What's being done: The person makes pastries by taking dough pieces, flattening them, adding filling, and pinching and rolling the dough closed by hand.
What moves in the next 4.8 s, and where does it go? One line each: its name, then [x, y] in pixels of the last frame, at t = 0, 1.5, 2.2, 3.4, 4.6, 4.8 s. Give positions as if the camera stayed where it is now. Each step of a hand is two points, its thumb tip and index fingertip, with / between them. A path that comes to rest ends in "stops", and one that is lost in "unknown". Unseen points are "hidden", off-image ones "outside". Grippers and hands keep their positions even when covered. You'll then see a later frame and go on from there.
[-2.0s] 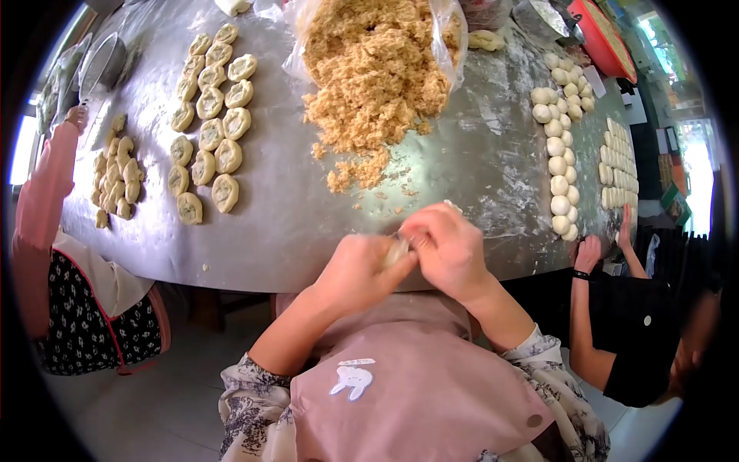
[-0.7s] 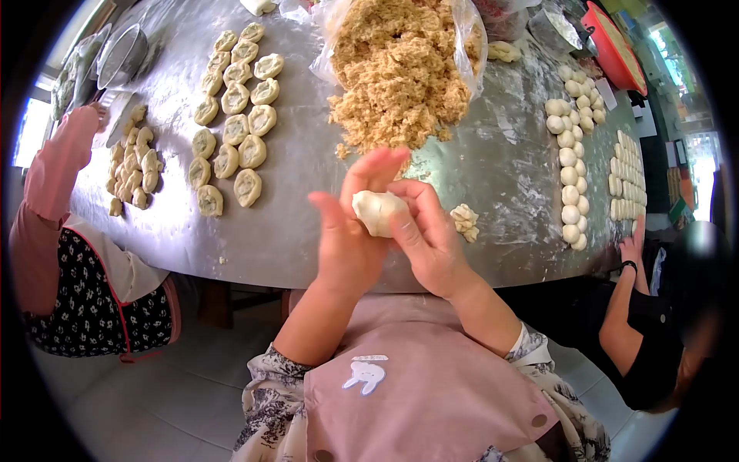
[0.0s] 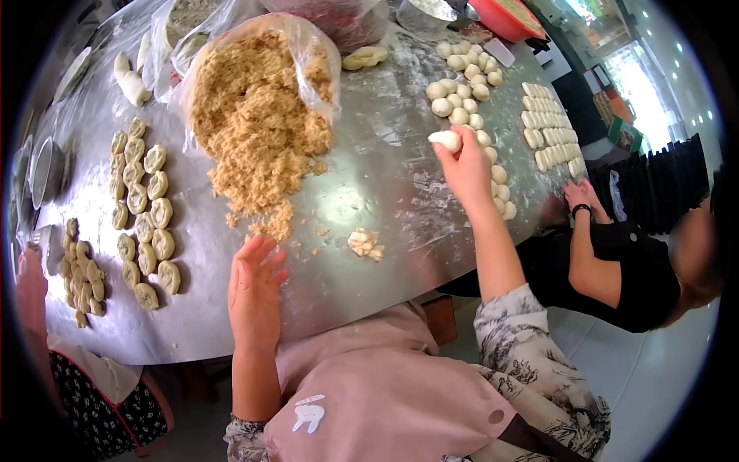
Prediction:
white dough ball: [446, 141] [443, 126] stops
round dough piece: [147, 297] [143, 297] [150, 318] [246, 272] [259, 283] [262, 291]
clump of golden filling: hidden [246, 241] [284, 246] [239, 257] hidden hidden
left hand: [238, 262]/[258, 236] [153, 301]/[149, 309] [150, 311]/[145, 300] [241, 263]/[249, 242] [261, 271]/[275, 252] [276, 275]/[280, 249]
right hand: [438, 147]/[454, 131] [256, 243]/[252, 239] [290, 261]/[282, 234] [271, 247]/[266, 223] [261, 308]/[253, 250] [258, 306]/[250, 266]

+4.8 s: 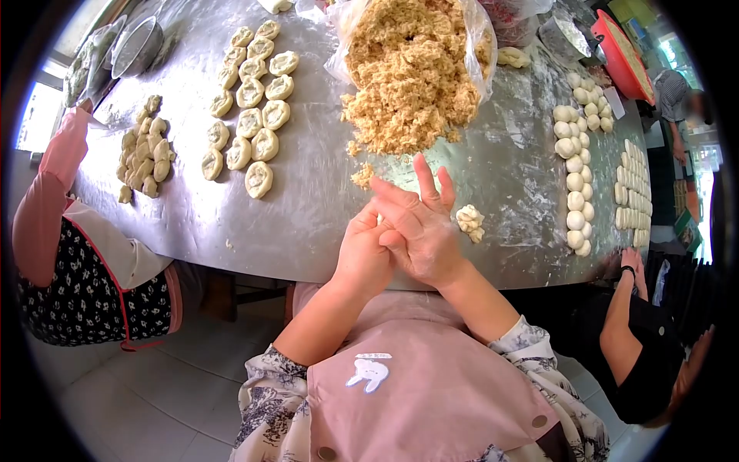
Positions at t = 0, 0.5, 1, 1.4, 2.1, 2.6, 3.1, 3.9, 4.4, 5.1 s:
round dough piece: [386, 223] [394, 211] [401, 212] [407, 214] [411, 219] [403, 248] [379, 234] [391, 214] [386, 224] [571, 175]
left hand: [397, 215]/[408, 192] [396, 201]/[407, 174] [401, 218]/[421, 181] [428, 243]/[393, 151] [418, 226]/[415, 217] [426, 242]/[419, 244] [341, 166]/[360, 218] [377, 201]/[406, 164] [394, 218]/[424, 207] [405, 198]/[419, 187]
right hand: [381, 236]/[382, 195] [410, 195]/[393, 175] [410, 198]/[382, 175] [396, 216]/[394, 163] [404, 225]/[406, 179] [494, 189]/[498, 181] [470, 225]/[496, 184] [428, 197]/[389, 197] [415, 222]/[389, 205] [563, 176]/[578, 171]

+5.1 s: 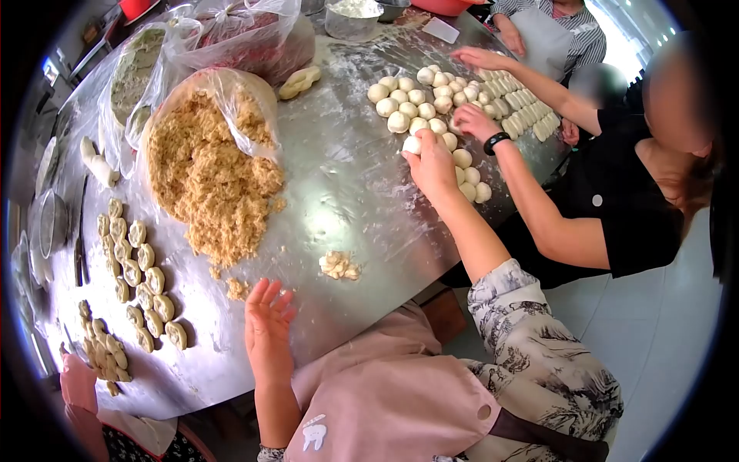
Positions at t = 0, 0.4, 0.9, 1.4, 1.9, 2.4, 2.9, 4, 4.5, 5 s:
round dough piece: [177, 335] [177, 335] [177, 335] [180, 331] [212, 327] [226, 302] [227, 308] [232, 316] hidden hidden
clump of golden filling: hidden hidden hidden [237, 253] [245, 259] [227, 303] [225, 307] hidden hidden hidden
left hand: [245, 308]/[263, 280] [271, 304]/[276, 284] [174, 358]/[162, 359] [180, 328]/[176, 342] [200, 324]/[208, 304] [213, 301]/[224, 277] [214, 307]/[220, 286] [241, 306]/[238, 281] [222, 323]/[230, 307] [218, 362]/[209, 282]
right hand: [407, 152]/[419, 136] [401, 145]/[409, 128] [306, 267]/[298, 240] [241, 270]/[229, 247] [248, 263]/[249, 251] [229, 305]/[216, 295] [237, 265]/[231, 259] [220, 315]/[220, 307] [213, 330]/[213, 281] [229, 314]/[221, 296]

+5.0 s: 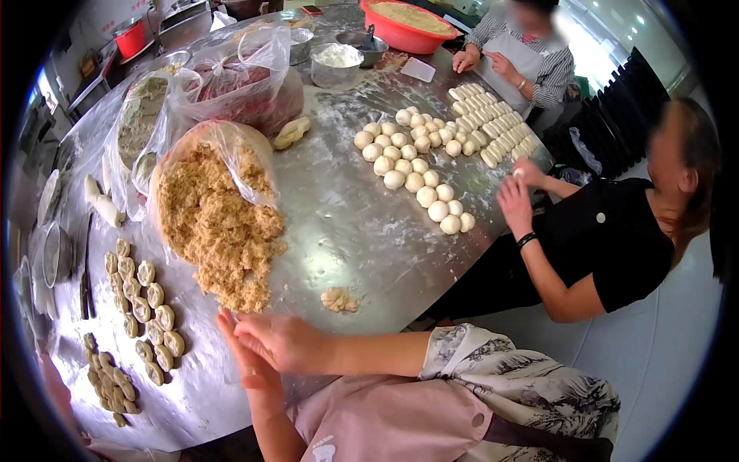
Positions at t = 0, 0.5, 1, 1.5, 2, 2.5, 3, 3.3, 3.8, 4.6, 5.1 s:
round dough piece: hidden hidden hidden [316, 373] [304, 374] [239, 343] [291, 295] [401, 208] [400, 192] [375, 212] [375, 212]
round dough piece: [154, 373] [154, 373] [154, 373] [154, 373] [154, 373] [154, 373] [154, 373] [154, 373] [154, 373] [154, 373] [160, 388]
left hand: [236, 382]/[222, 316] [324, 375]/[290, 332] [282, 345]/[267, 328] [334, 369]/[333, 383] [257, 344]/[286, 372] [196, 356]/[225, 310] [228, 343]/[250, 297] [252, 331]/[270, 309] [256, 343]/[267, 326] [157, 381]/[150, 390] [158, 385]/[153, 389]
right hand: [243, 342]/[235, 327] [235, 350]/[236, 292] [260, 365]/[253, 355] [304, 324]/[306, 322] [330, 315]/[320, 294] [265, 343]/[262, 328] [300, 308]/[304, 282] [403, 216]/[408, 194] [401, 197]/[408, 180] [333, 250]/[333, 225] [255, 318]/[245, 297]

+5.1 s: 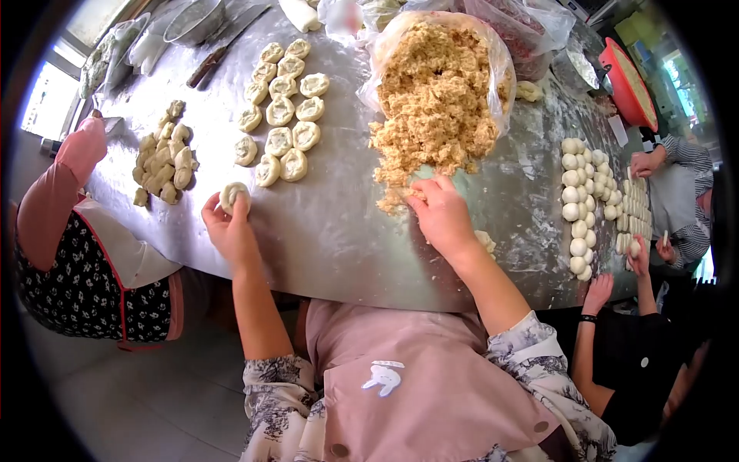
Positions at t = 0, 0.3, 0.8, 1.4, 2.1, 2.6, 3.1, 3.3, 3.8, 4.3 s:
round dough piece: [234, 198] [287, 222] [400, 224] [403, 213] [398, 213] [406, 229] [425, 217] [432, 215] hidden hidden
clump of golden filling: [406, 193] [420, 203] [419, 215] [413, 214] [404, 214] hidden hidden hidden hidden hidden
left hand: [237, 193]/[223, 193] [275, 214]/[288, 192] [395, 208]/[408, 199] [406, 207]/[412, 193] [390, 200]/[410, 190] [414, 227]/[426, 210] [429, 221]/[435, 188] [428, 222]/[432, 191] [422, 260]/[413, 177] [485, 310]/[458, 206]
right hand: [408, 206]/[414, 182] [418, 216]/[418, 191] [415, 221]/[417, 204] [424, 223]/[425, 197] [416, 227]/[432, 176] [411, 233]/[411, 214] [440, 200]/[427, 191] [465, 191]/[443, 164] [433, 199]/[417, 212] [437, 204]/[448, 164]

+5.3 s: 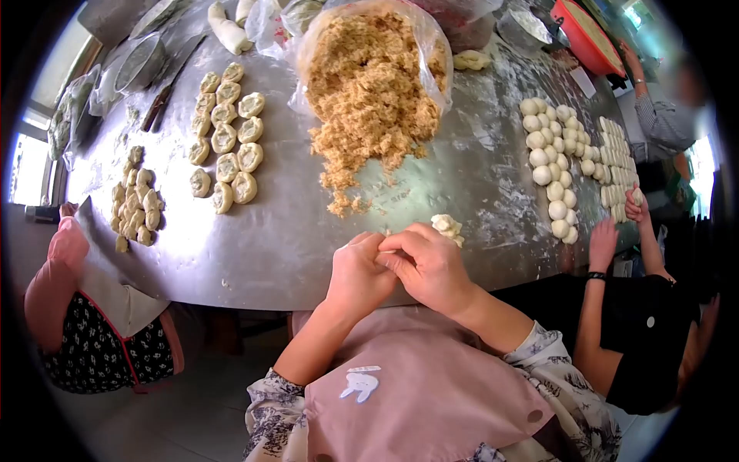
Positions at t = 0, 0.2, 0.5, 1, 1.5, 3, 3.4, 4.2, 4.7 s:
round dough piece: [386, 234] [402, 286] [385, 255] [379, 224] [372, 226] [545, 191] stops
round dough piece: [223, 198] [223, 198] [223, 198] [223, 198] [223, 198] [223, 198] [224, 193] [300, 225] [361, 207]
clump of golden filling: hidden hidden hidden hidden hidden hidden [348, 203] [371, 197] [374, 196]
left hand: [399, 256]/[389, 254] [414, 280]/[401, 283] [391, 233]/[397, 245] [297, 205]/[365, 205] [329, 205]/[383, 196] [305, 211]/[302, 197] [227, 190]/[211, 201] [296, 215]/[304, 198] [351, 190]/[371, 182]
right hand: [387, 257]/[390, 251] [435, 224]/[438, 220] [445, 229]/[447, 214] [378, 246]/[392, 200] [398, 222]/[371, 211] [539, 194]/[557, 181] [431, 188]/[441, 160] [374, 204]/[372, 183] [371, 203]/[368, 182]

